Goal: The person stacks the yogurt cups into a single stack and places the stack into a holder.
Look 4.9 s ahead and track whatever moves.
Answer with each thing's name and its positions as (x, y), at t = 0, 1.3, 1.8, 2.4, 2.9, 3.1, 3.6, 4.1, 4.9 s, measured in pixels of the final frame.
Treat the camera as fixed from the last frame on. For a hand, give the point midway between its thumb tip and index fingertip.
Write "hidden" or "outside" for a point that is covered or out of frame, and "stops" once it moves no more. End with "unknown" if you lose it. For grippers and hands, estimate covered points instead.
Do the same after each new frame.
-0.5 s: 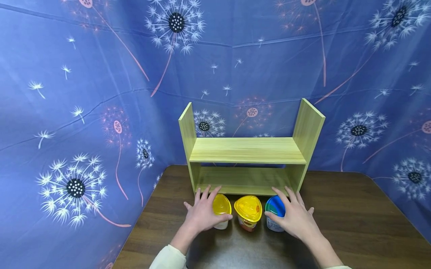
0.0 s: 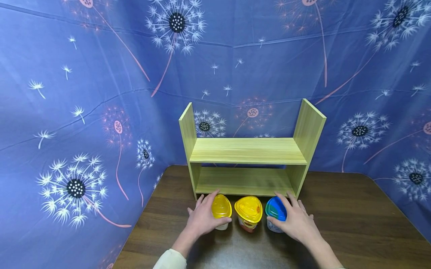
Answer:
yogurt cup with blue lid: (276, 213) (275, 213) (276, 213) (282, 207) (280, 199) (277, 194) (267, 188) (252, 188) (233, 191)
right hand: (276, 207) (277, 209) (278, 209) (283, 202) (281, 192) (278, 187) (267, 182) (251, 182) (231, 184)

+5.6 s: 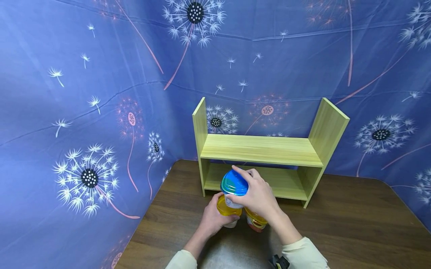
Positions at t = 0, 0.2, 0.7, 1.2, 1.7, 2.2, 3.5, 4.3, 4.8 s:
yogurt cup with blue lid: (235, 188) (232, 189) (229, 190) stops
peach yogurt cup with yellow lid: (256, 220) (256, 220) (256, 220) (256, 220) (256, 220) (256, 220) (256, 220) (258, 210) (258, 211)
right hand: (232, 182) (230, 183) (227, 184) (227, 184) (224, 185) (231, 176) (258, 199) (257, 208) (258, 207)

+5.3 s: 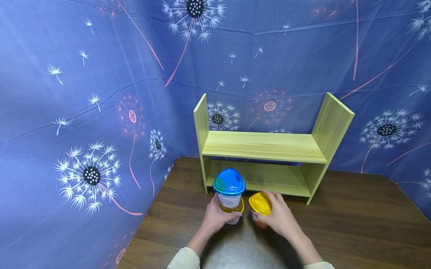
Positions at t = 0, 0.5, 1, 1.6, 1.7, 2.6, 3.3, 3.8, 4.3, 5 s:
peach yogurt cup with yellow lid: (261, 208) (266, 201) (267, 190) (265, 178) (264, 177) (261, 159) (247, 157) (236, 158) (231, 162) (230, 165)
right hand: (263, 204) (269, 196) (269, 184) (267, 172) (267, 170) (264, 152) (250, 150) (237, 152) (231, 156) (229, 158)

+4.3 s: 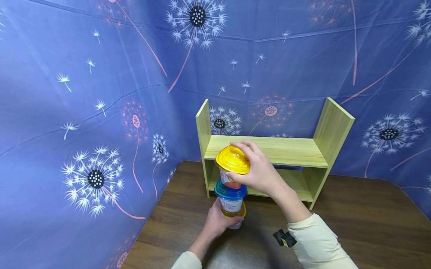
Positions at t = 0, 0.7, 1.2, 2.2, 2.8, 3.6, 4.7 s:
right hand: (232, 159) (231, 161) (233, 162) (267, 159) (282, 161) (309, 167) (340, 167)

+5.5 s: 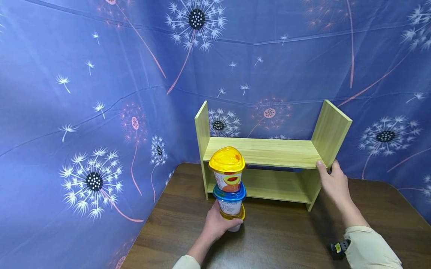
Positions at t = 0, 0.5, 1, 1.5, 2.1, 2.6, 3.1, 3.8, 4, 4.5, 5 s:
white yogurt cup with yellow lid: (233, 219) (233, 219) (234, 218) (234, 218) (238, 216) (242, 210) (247, 202) (253, 191) (257, 186) (264, 178) (266, 171)
peach yogurt cup with yellow lid: (227, 169) (227, 169) (227, 169) (231, 168) (238, 164) (243, 156) (247, 145) (256, 128) (259, 122) (265, 107) (269, 96)
left hand: (239, 210) (239, 210) (239, 211) (239, 210) (244, 207) (249, 202) (255, 193) (262, 180) (266, 175) (273, 165) (277, 156)

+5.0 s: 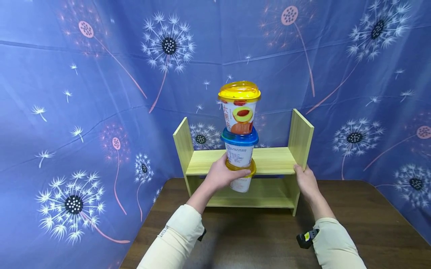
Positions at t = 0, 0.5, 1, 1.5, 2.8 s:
white yogurt cup with yellow lid: (240, 178) (241, 171) (240, 169) (241, 165) (239, 157)
yogurt cup with blue lid: (240, 149) (240, 149) (240, 149) (240, 149) (229, 128)
peach yogurt cup with yellow lid: (239, 108) (236, 99) (232, 99) (234, 96) (233, 91)
left hand: (250, 164) (250, 157) (249, 154) (249, 151) (244, 140)

